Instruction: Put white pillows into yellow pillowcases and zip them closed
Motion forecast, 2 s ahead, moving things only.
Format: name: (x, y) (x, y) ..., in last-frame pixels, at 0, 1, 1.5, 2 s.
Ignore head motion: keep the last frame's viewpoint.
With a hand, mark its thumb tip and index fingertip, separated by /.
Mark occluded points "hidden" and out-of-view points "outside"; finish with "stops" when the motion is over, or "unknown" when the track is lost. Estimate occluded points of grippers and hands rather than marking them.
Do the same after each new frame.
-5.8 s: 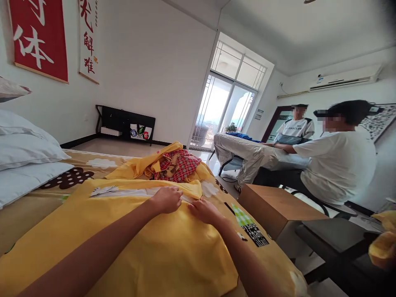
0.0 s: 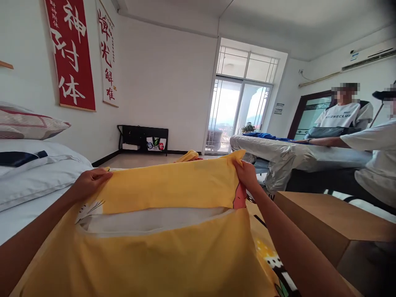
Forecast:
right hand: (227, 165)/(229, 173) (219, 236)/(216, 228) (239, 224)/(237, 228) (198, 216)/(195, 204)

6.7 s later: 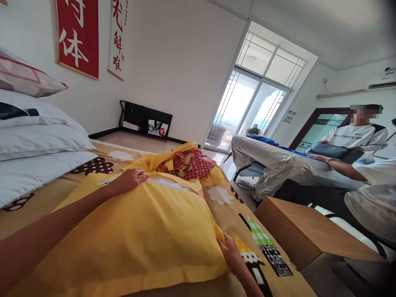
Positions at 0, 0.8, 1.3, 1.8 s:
white pillow in yellow pillowcase: (139, 231) (137, 230) (140, 220) (104, 207)
left hand: (148, 175)/(140, 183) (140, 185)/(137, 181) (140, 147)/(142, 149) (182, 122)/(168, 130)
right hand: (220, 235)/(216, 242) (190, 200)/(193, 195) (203, 201)/(202, 203) (198, 259)/(202, 224)

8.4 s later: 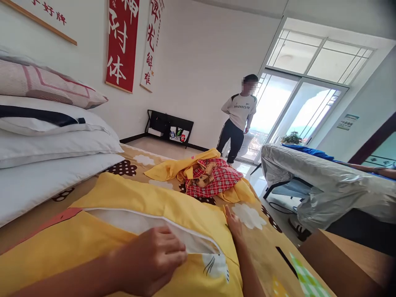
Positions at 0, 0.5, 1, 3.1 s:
white pillow in yellow pillowcase: (136, 243) (147, 258) (135, 265) (148, 235)
left hand: (174, 260)/(189, 256) (124, 206)/(132, 210) (89, 234)/(97, 243) (111, 202)/(117, 199)

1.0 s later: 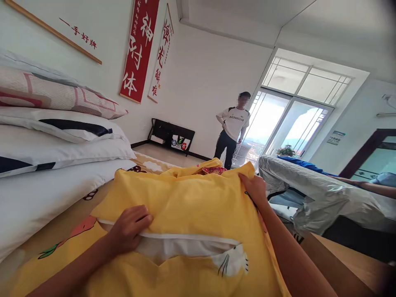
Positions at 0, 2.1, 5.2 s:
white pillow in yellow pillowcase: (170, 247) (166, 233) (190, 232)
left hand: (140, 222)/(146, 228) (135, 204)/(137, 202) unknown
right hand: (239, 174)/(240, 179) (227, 232)/(234, 238) (265, 276)/(275, 296)

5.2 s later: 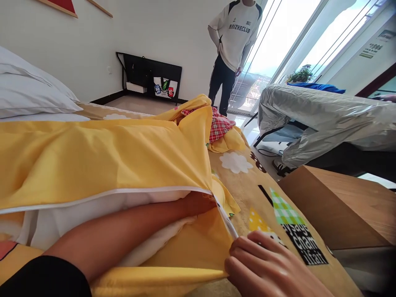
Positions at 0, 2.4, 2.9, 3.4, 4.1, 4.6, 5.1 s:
white pillow in yellow pillowcase: (108, 210) (131, 226) (130, 249) (132, 208) (95, 235) (95, 234) (102, 228)
right hand: (231, 264)/(242, 287) (281, 293)/outside (233, 270)/(236, 275) (221, 182)/(221, 179) (231, 219)/(231, 235) (165, 187)/(172, 173) (212, 169)/(211, 157)

